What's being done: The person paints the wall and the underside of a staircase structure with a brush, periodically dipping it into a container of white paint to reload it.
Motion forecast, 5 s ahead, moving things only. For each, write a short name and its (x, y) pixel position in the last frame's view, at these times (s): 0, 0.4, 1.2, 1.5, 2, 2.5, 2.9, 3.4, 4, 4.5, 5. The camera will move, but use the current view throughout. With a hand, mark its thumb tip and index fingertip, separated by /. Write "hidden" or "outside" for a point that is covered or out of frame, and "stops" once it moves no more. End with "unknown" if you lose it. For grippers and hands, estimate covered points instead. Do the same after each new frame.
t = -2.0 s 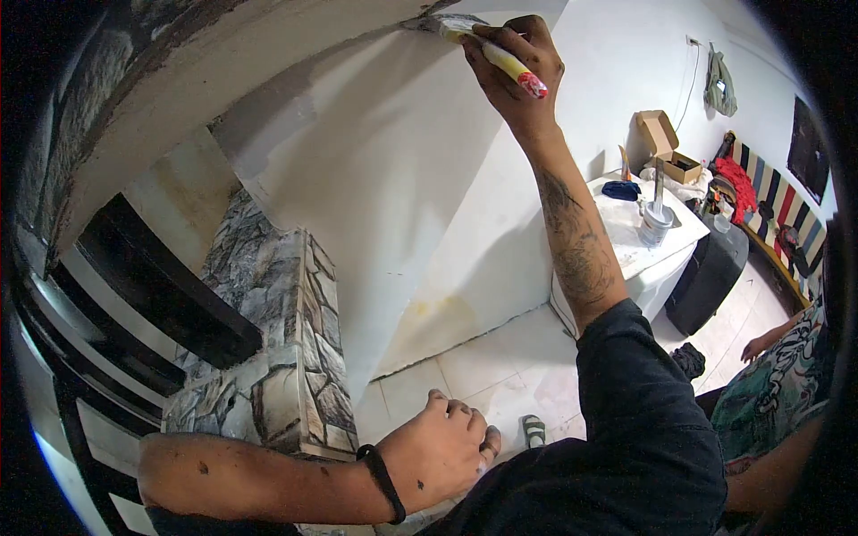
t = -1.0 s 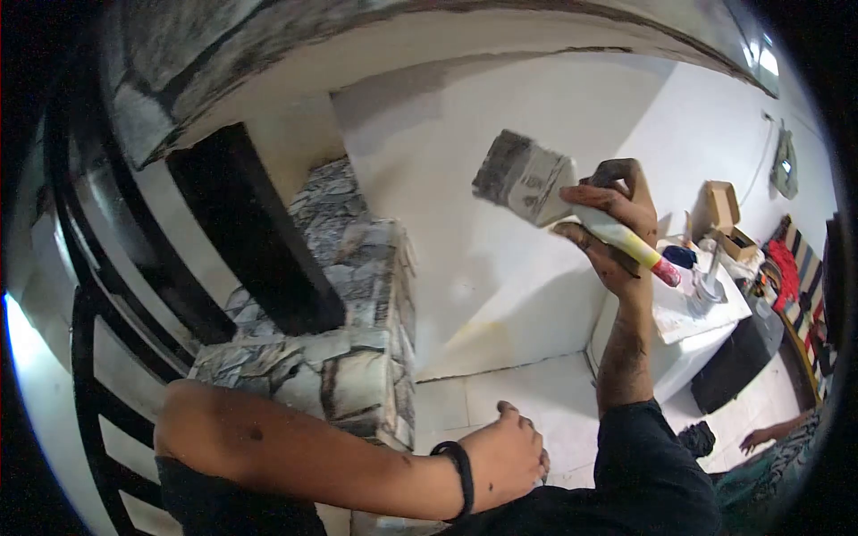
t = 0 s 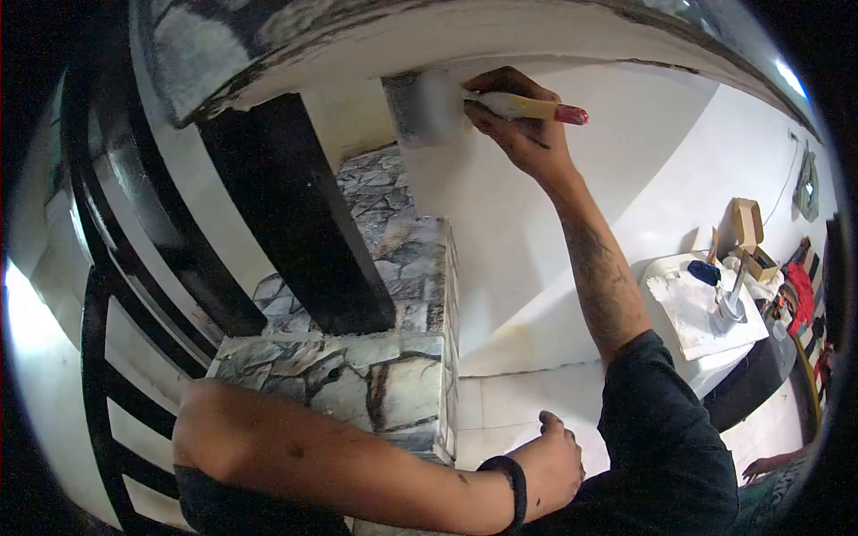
paintbrush with yellow, red-tipped handle: (476, 105) (556, 102) (628, 139) (532, 103) (480, 123) (554, 100) (632, 105) (685, 111) (507, 90) (487, 99) (468, 107)
right hand: (465, 109)/(470, 89) (546, 100)/(549, 87) (609, 131)/(606, 112) (525, 105)/(523, 79) (457, 128)/(451, 100) (545, 95)/(543, 75) (630, 97)/(628, 81) (689, 110)/(691, 96) (494, 116)/(498, 89) (488, 104)/(487, 88) (467, 110)/(465, 92)

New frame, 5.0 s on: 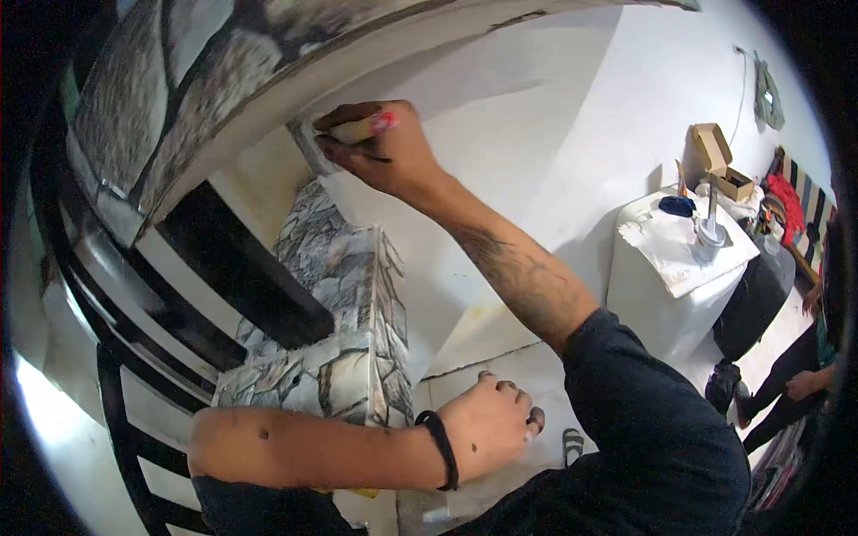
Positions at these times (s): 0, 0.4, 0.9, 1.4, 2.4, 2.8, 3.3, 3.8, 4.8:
paintbrush with yellow, red-tipped handle: (342, 134) (493, 73) (389, 121) (627, 317) (346, 168) (383, 150) (380, 127) (390, 136) (396, 129)
left hand: (509, 439)/(529, 414) (509, 448)/(531, 421) (509, 441)/(529, 416) (519, 442)/(528, 414) (519, 441)/(529, 415) (519, 446)/(529, 418) (513, 451)/(522, 429) (511, 447)/(509, 431) (509, 447)/(504, 433)
right hand: (340, 137)/(336, 122) (486, 72)/(482, 63) (370, 122)/(371, 109) (617, 319)/(629, 316) (343, 177)/(343, 170) (365, 157)/(371, 151) (362, 131)/(370, 121) (360, 138)/(368, 132) (372, 134)/(377, 129)

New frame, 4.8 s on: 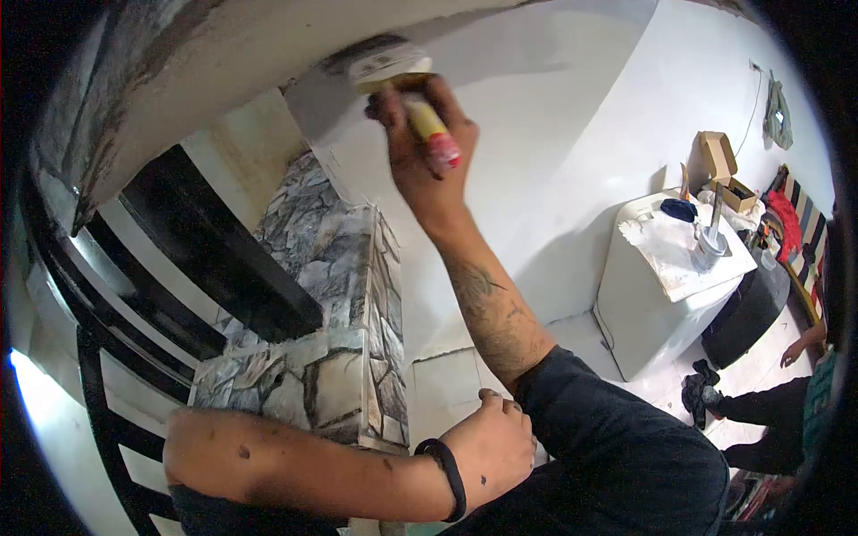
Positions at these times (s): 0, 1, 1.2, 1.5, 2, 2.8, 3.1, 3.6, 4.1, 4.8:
paintbrush with yellow, red-tipped handle: (409, 96) (493, 61) (537, 55) (586, 53) (632, 52) (646, 42) (621, 41) (703, 73) (670, 81) (711, 93)
right hand: (381, 100)/(387, 94) (488, 65)/(486, 56) (538, 51)/(535, 51) (589, 49)/(581, 42) (639, 48)/(635, 46) (638, 51)/(647, 36) (598, 51)/(604, 37) (683, 58)/(695, 57) (664, 78)/(667, 69) (714, 98)/(708, 84)

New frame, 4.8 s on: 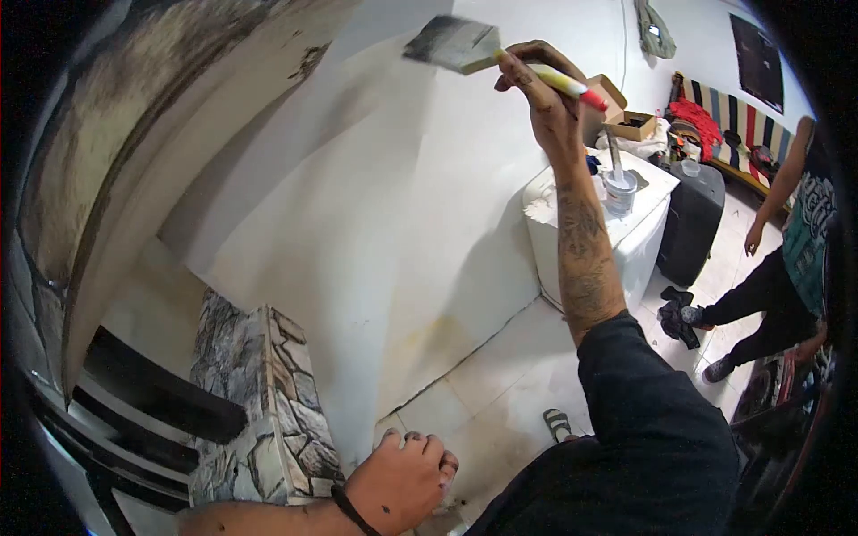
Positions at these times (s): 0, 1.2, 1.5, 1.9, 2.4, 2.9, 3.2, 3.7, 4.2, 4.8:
paintbrush with yellow, red-tipped handle: (499, 56) (351, 108) (369, 84) (440, 48) (596, 210) (634, 279) (676, 242) (663, 123) (639, 139) (634, 151)
left hand: (438, 481)/(436, 465) (436, 480)/(438, 463) (432, 479)/(438, 461) (435, 480)/(439, 462) (440, 467)/(471, 434) (541, 409)/(530, 398) (625, 336)/(616, 321) (617, 249)/(602, 230) (631, 212)/(604, 194) (638, 204)/(608, 187)
right hand: (500, 61)/(497, 48) (349, 113)/(345, 99) (374, 83)/(368, 73) (447, 40)/(440, 34) (592, 216)/(596, 216) (638, 282)/(637, 274) (684, 234)/(682, 228) (670, 124)/(670, 118) (640, 138)/(639, 136) (633, 151)/(634, 149)

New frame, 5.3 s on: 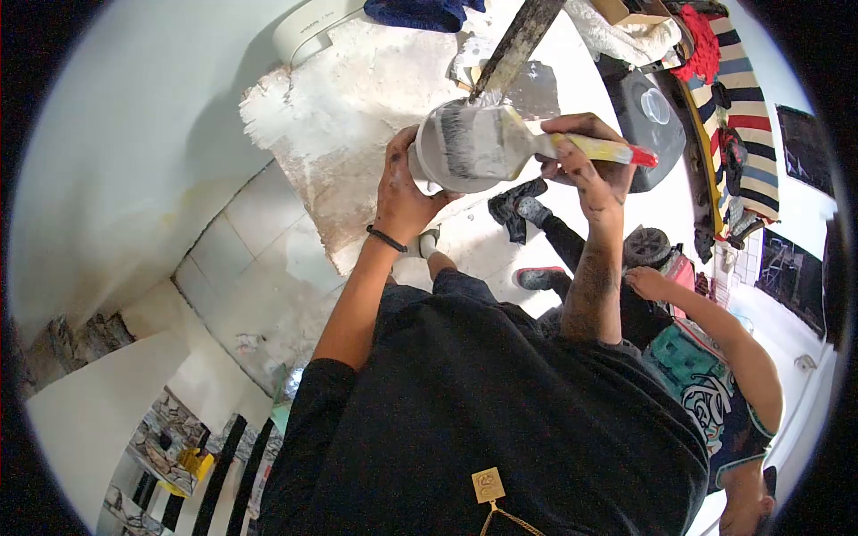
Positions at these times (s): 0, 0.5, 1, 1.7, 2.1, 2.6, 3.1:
paintbrush with yellow, red-tipped handle: (536, 145) (560, 152) (558, 169) (528, 179) (512, 190) (507, 193) (505, 208)
left hand: (462, 193)/(420, 130) (461, 191)/(420, 129) (473, 189)/(435, 124) (469, 188)/(439, 123) (466, 189)/(435, 122) (463, 188)/(435, 124) (456, 190)/(440, 138)
right hand: (556, 143)/(546, 127) (583, 147)/(574, 134) (546, 178)/(563, 160) (516, 191)/(542, 181) (498, 199)/(522, 195) (491, 218)/(493, 194) (486, 237)/(493, 210)

